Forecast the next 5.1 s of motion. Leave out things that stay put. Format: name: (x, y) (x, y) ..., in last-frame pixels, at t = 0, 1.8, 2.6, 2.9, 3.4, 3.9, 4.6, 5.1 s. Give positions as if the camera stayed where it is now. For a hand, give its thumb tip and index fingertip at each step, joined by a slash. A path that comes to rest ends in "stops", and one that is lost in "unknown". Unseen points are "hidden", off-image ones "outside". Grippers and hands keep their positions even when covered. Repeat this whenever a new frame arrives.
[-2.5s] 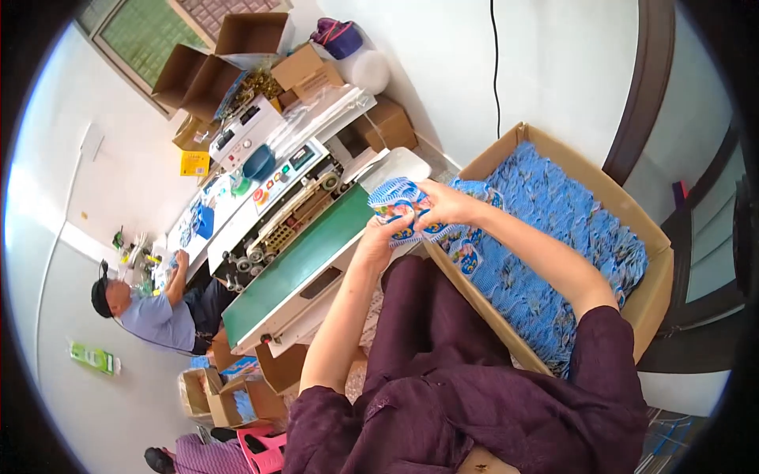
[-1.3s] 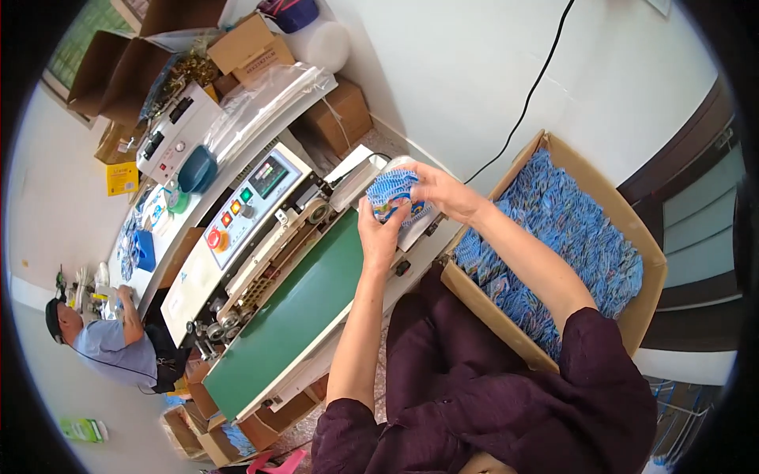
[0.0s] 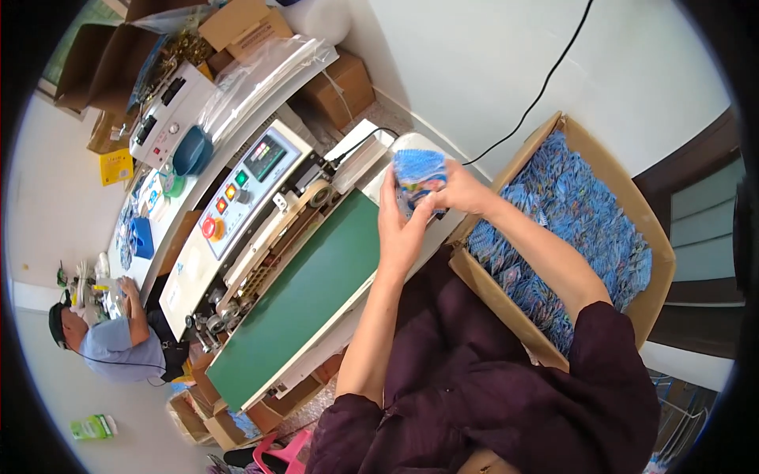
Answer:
stack of blue printed packets: (420, 180) (350, 329) (345, 295) (336, 300) (349, 296) (345, 305) (324, 281) (311, 290)
blue printed packet: hidden hidden hidden hidden hidden hidden (359, 242) (348, 203)
left hand: (428, 198)/(387, 166) (368, 336)/(356, 313) (350, 316)/(340, 291) (346, 318)/(333, 295) (361, 316)/(345, 294) (361, 320)/(349, 296) (340, 284)/(334, 269) (323, 292)/(316, 277)

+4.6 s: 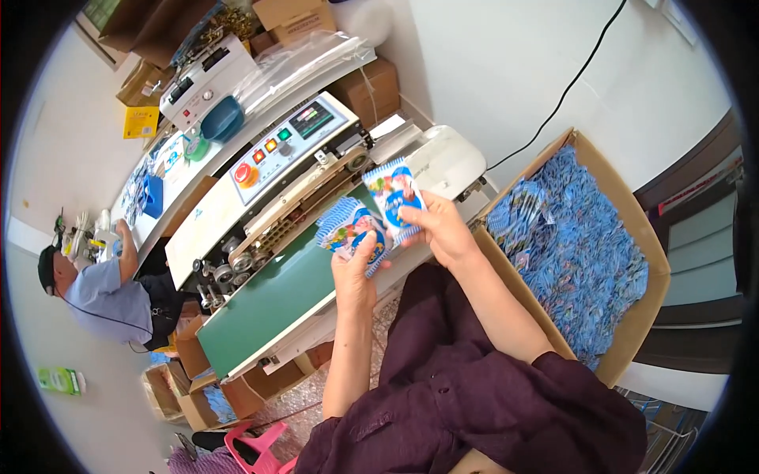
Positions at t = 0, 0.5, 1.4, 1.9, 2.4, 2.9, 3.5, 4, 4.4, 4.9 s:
stack of blue printed packets: (353, 233) (339, 240) (360, 203) (351, 205) (341, 225) (340, 223) (341, 213) (336, 221) (332, 222) (350, 210)
blue printed packet: (395, 199) (380, 175) (254, 279) (254, 279) hidden hidden hidden hidden hidden hidden
blue printed packet: hidden hidden hidden (394, 187) (380, 175) (307, 228) (307, 228) (307, 228) (307, 228) hidden
blue printed packet: hidden hidden hidden hidden hidden hidden (375, 195) (385, 170) (336, 208) (263, 270)
left hand: (370, 236)/(364, 225) (352, 241)/(345, 231) (375, 202)/(366, 199) (369, 206)/(358, 205) (349, 222)/(342, 220) (352, 222)/(348, 219) (359, 215)/(353, 210) (345, 219)/(337, 217) (343, 220)/(337, 218) (360, 211)/(355, 207)
right hand: (402, 211)/(395, 203) (380, 181)/(379, 180) (383, 214)/(393, 207) (396, 192)/(388, 186) (374, 175)/(376, 176) (372, 226)/(379, 220) (380, 204)/(378, 201) (384, 175)/(385, 178) (367, 202)/(373, 198) (378, 209)/(382, 204)

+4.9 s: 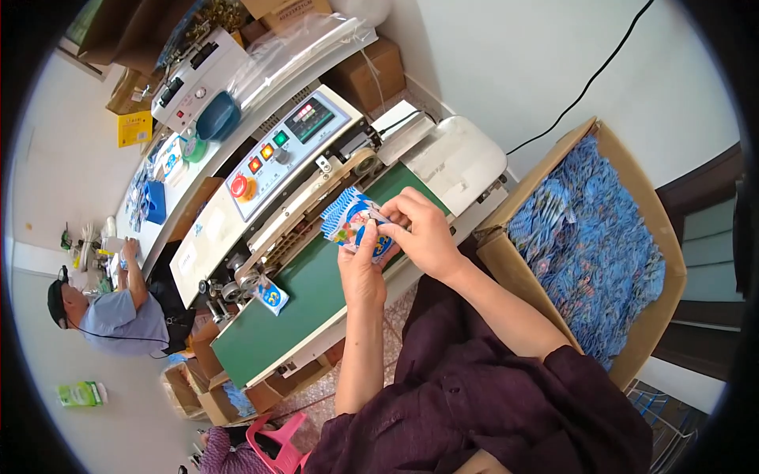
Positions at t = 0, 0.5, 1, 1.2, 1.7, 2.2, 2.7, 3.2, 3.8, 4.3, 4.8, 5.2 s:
stack of blue printed packets: (359, 223) (367, 219) (355, 222) (350, 222) (344, 232) (344, 230) (347, 222) (338, 230) (346, 232) (347, 231) (342, 238) (360, 221)
blue printed packet: hidden hidden (391, 206) (393, 206) (398, 173) (334, 231) (265, 298) (265, 298) hidden hidden hidden hidden
blue printed packet: hidden hidden hidden hidden hidden hidden (377, 195) (395, 173) (304, 256) (304, 256) (304, 256) hidden
blue printed packet: hidden hidden hidden hidden hidden hidden hidden hidden hidden (390, 184) (362, 205) (299, 261)
left hand: (370, 225)/(364, 217) (382, 232)/(375, 214) (377, 229)/(365, 214) (371, 225)/(355, 214) (354, 236)/(343, 224) (357, 231)/(345, 221) (366, 218)/(355, 210) (349, 226)/(337, 220) (361, 232)/(352, 223) (362, 228)/(351, 218) (354, 234)/(345, 224) (360, 223)/(365, 212)
right hand: (390, 220)/(395, 215) (403, 209)/(405, 209) (403, 199)/(401, 202) (402, 208)/(394, 202) (397, 171)/(396, 171) (377, 204)/(382, 204) (389, 194)/(387, 191) (396, 173)/(396, 176) (372, 215)/(376, 211) (397, 186)/(392, 185) (369, 192)/(379, 188) (380, 205)/(386, 209)

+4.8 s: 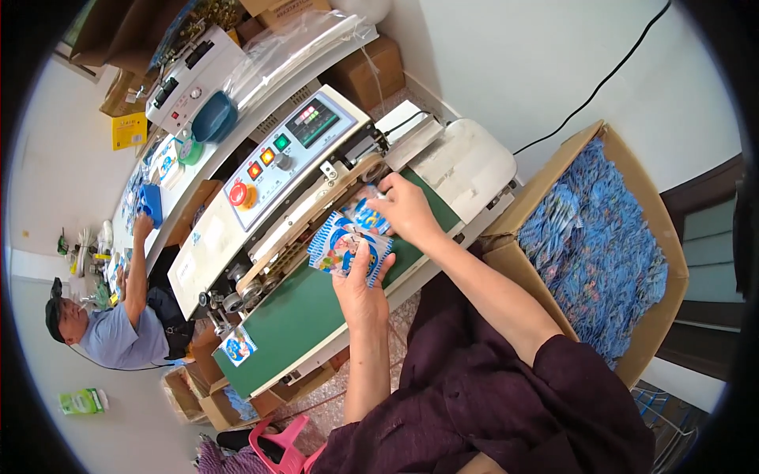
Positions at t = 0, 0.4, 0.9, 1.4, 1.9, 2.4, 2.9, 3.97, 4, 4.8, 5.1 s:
stack of blue printed packets: (350, 249) (368, 230) (374, 219) (370, 227) (376, 225) (380, 216) (372, 227) hidden hidden hidden hidden
blue printed packet: (369, 212) (305, 273) (305, 273) (305, 273) hidden hidden hidden hidden hidden hidden hidden
blue printed packet: hidden hidden (401, 186) (395, 178) (323, 255) (323, 255) (323, 255) hidden hidden hidden hidden
blue printed packet: hidden hidden hidden hidden hidden hidden (404, 177) (262, 319) (262, 319) hidden hidden
blue printed packet: hidden hidden hidden hidden hidden hidden hidden (411, 193) (415, 184) (334, 243) (334, 243)
left hand: (362, 245)/(352, 233) (368, 233)/(372, 221) (380, 218)/(381, 209) (371, 227)/(371, 220) (375, 228)/(379, 218) (386, 220)/(382, 214) (370, 226)/(370, 222) (392, 219)/(388, 203) (390, 220)/(383, 202) (364, 247)/(364, 233) (455, 246)/(456, 237)
right hand: (375, 198)/(386, 194) (388, 213)/(395, 217) (408, 192)/(400, 191) (392, 188)/(393, 193) (396, 217)/(401, 215) (402, 210)/(404, 214) (408, 173)/(410, 182) (412, 201)/(408, 200) (416, 192)/(413, 191) (402, 230)/(408, 228) (562, 251)/(560, 249)

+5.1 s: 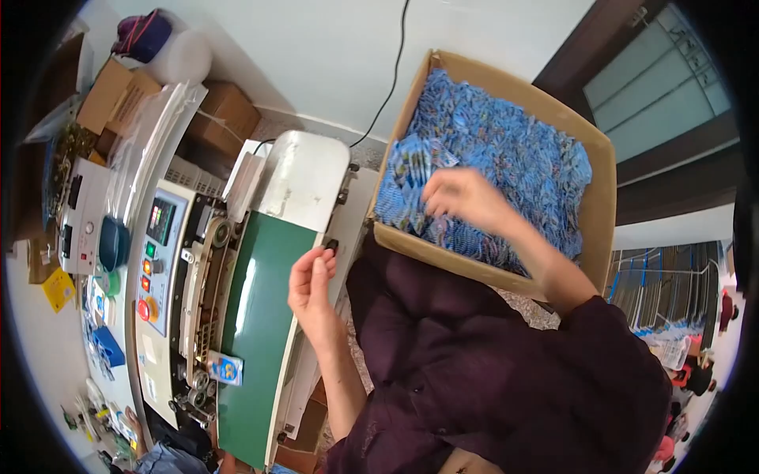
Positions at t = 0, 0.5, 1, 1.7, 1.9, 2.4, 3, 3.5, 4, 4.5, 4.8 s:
stack of blue printed packets: (415, 164) (415, 164) (413, 159) (428, 169) (428, 172) (433, 186) (438, 187) (418, 170) (424, 174) (423, 178) (417, 176)
left hand: (315, 262)/(316, 251) (390, 243)/(388, 234) (405, 176)/(397, 168) (400, 163)/(396, 154) (397, 163)/(394, 158) (423, 148)/(414, 141) (418, 166)/(418, 144) (389, 171)/(384, 153) (399, 179)/(394, 166) (418, 203)/(414, 192) (412, 206)/(408, 205)
right hand: (435, 202)/(432, 201) (441, 146)/(424, 132) (433, 176)/(427, 158) (438, 193)/(426, 155) (438, 197)/(432, 166) (439, 211)/(433, 195) (445, 207)/(437, 194) (429, 193)/(411, 157) (432, 200)/(415, 164) (433, 207)/(405, 174) (433, 201)/(405, 177)

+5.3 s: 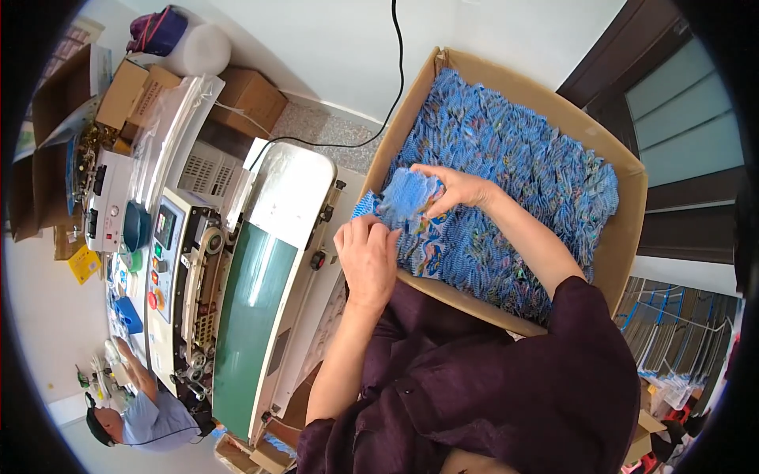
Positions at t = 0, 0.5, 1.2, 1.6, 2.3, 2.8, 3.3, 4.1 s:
stack of blue printed packets: (409, 194) (441, 163) (274, 183) (274, 187) (268, 226) (260, 284) (256, 300) (251, 305)
left hand: (396, 232)/(385, 235) (396, 230)/(382, 221) (291, 208)/(255, 185) (270, 216)/(248, 187) (265, 262)/(229, 214) (275, 294)/(264, 270) (273, 308)/(259, 285) (269, 310)/(247, 290)
right hand: (428, 213)/(405, 183) (447, 170)/(425, 147) (281, 207)/(262, 167) (295, 223)/(269, 173) (286, 258)/(256, 223) (291, 309)/(260, 262) (292, 300)/(297, 294) (286, 293)/(276, 279)

